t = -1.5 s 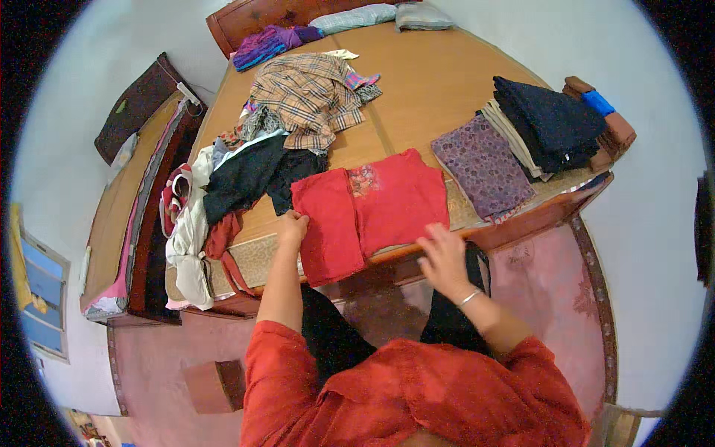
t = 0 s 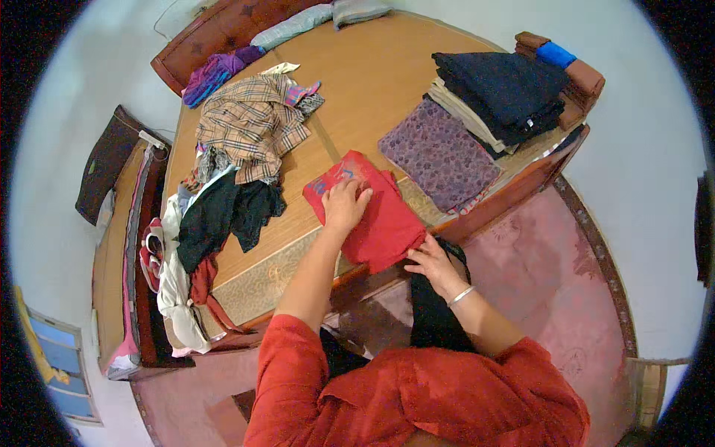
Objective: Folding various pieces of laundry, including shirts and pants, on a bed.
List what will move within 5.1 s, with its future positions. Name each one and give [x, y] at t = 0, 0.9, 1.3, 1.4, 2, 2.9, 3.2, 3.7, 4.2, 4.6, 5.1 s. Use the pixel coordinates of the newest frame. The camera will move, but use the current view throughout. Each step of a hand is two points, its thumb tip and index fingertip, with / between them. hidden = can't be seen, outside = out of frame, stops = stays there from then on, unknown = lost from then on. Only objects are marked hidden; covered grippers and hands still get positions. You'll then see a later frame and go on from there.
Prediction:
red printed shirt: [371, 215] [357, 216] [357, 212] [355, 212] [353, 226] [438, 156] [432, 157] [432, 160] [442, 149] [432, 146] [432, 146]
left hand: [370, 192]/[360, 180] [357, 266]/[345, 245] [297, 246]/[286, 238] stops
right hand: [409, 247]/[412, 228] [393, 217]/[405, 198] [385, 209]/[403, 202] [384, 209]/[401, 202] [369, 207]/[366, 207] [472, 148]/[477, 145] [467, 144]/[465, 134] [454, 151]/[457, 128] [417, 160]/[416, 145] [427, 212]/[431, 168] [423, 184]/[422, 153]

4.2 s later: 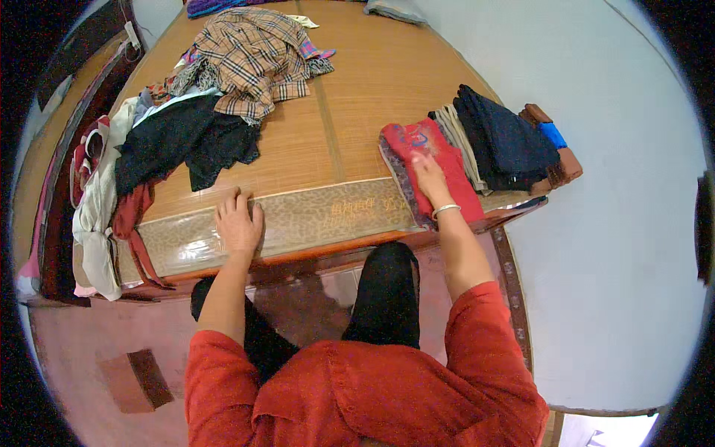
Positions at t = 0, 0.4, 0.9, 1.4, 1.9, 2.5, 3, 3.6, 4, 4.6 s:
left hand: [255, 207]/[247, 194] [255, 208]/[247, 195] [254, 206]/[248, 194] [251, 205]/[244, 191] [250, 209]/[242, 195] [259, 230]/[252, 211] [257, 229]/[250, 211] [262, 232]/[255, 215] stops
right hand: [406, 166]/[409, 152] [398, 216]/[418, 179] [402, 190]/[414, 162] outside outside outside unknown

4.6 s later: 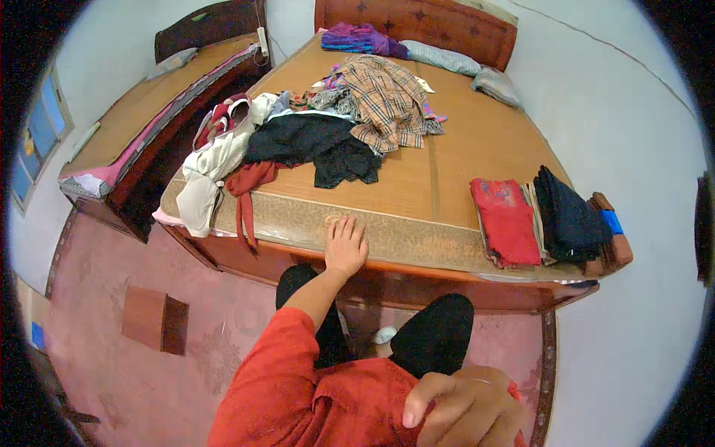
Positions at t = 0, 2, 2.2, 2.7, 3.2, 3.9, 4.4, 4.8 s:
dark green patterned garment: [314, 146] [345, 200] [341, 210] [353, 219] [347, 213] [391, 260] [421, 239] [425, 276]
left hand: [364, 241]/[361, 225] [387, 276]/[381, 274] [362, 305]/[359, 303] [284, 250]/[296, 243] [385, 299]/[388, 294] [415, 384]/[427, 383] [407, 381]/[417, 379] [397, 295]/[390, 264]
right hand: outside [413, 259]/[419, 245] [397, 285]/[399, 272] [442, 284]/[438, 275] [387, 303]/[388, 283] unknown

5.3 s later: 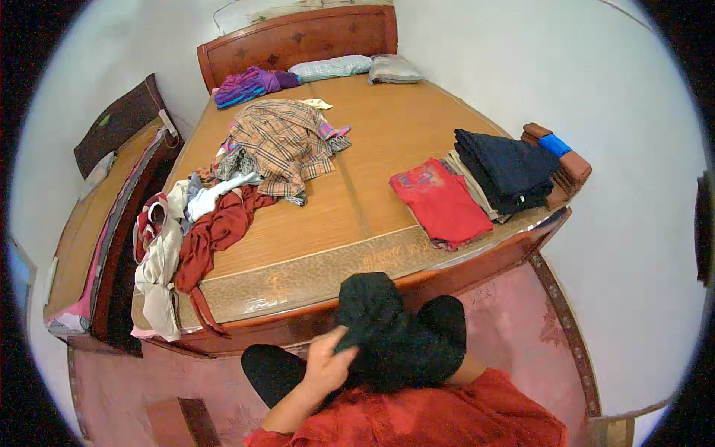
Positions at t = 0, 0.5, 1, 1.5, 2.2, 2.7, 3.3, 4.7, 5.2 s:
dark green patterned garment: [393, 333] [394, 334] [372, 322] [391, 331] [318, 309] [360, 334] [382, 329] [356, 314] [380, 339]
left hand: [355, 349]/[352, 338] [380, 389]/[382, 379] [313, 308]/[311, 288] [343, 353]/[349, 345] [241, 314]/[257, 300] [353, 351]/[369, 335] [372, 369]/[377, 350] [312, 326]/[311, 315] [394, 342]/[394, 319]

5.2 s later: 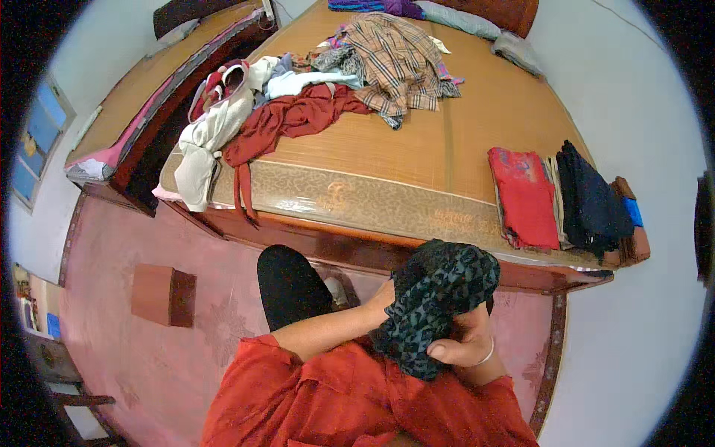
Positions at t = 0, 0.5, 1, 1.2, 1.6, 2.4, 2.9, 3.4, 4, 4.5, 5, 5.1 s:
dark green patterned garment: [433, 302] [428, 300] [421, 266] [408, 250] [387, 255] [404, 268] [409, 272] [366, 245] [360, 236] [383, 248] [406, 284] [434, 269]
left hand: [434, 309]/[443, 285] [436, 305]/[453, 294] [314, 221]/[351, 216] [251, 207]/[281, 184] [271, 185]/[291, 183] [289, 189]/[281, 173] [393, 233]/[395, 220] [369, 178]/[364, 169] [302, 140]/[299, 135] [340, 151]/[334, 157] [377, 177]/[380, 191] [377, 177]/[382, 190]
right hand: [424, 357]/[442, 265] [444, 349]/[450, 266] [534, 283]/[523, 225] [538, 277]/[531, 227] [441, 258]/[439, 234] [451, 272]/[424, 253] [423, 272]/[408, 252] [375, 282]/[384, 246] [439, 253]/[430, 245] [478, 247]/[455, 221] [444, 297]/[439, 256] [457, 291]/[451, 248]

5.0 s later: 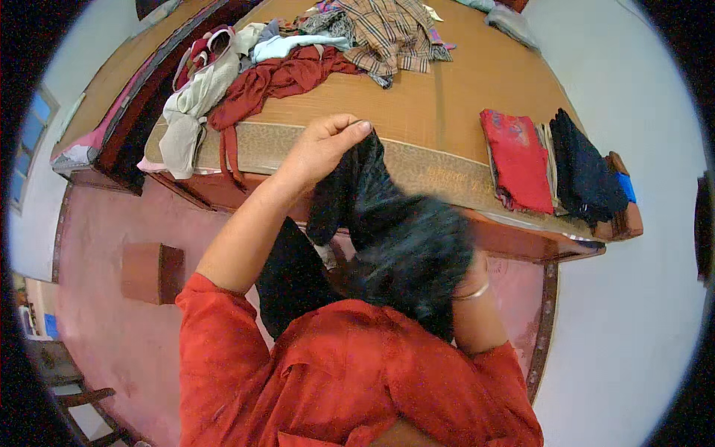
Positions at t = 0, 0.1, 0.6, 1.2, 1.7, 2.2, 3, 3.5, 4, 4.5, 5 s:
dark green patterned garment: [400, 238] [430, 221] [392, 241] [415, 248] [419, 249] [420, 251] [399, 263] [401, 234] [432, 205] outside [369, 151]
left hand: [369, 125]/[372, 141] [369, 125]/[374, 139] [376, 148]/[382, 154] [392, 186]/[398, 192] [388, 221]/[396, 193] [388, 228]/[400, 203] [409, 231]/[422, 224] [384, 215]/[398, 194] [346, 178]/[353, 162] unknown
right hand: [440, 253]/[434, 211] [454, 246]/[446, 202] [412, 243]/[401, 211] [415, 219]/[401, 194] [409, 220]/[393, 199] [405, 221]/[389, 204] [406, 252]/[427, 177] [444, 222]/[442, 205] [472, 174]/[473, 157] outside [485, 207]/[483, 196]

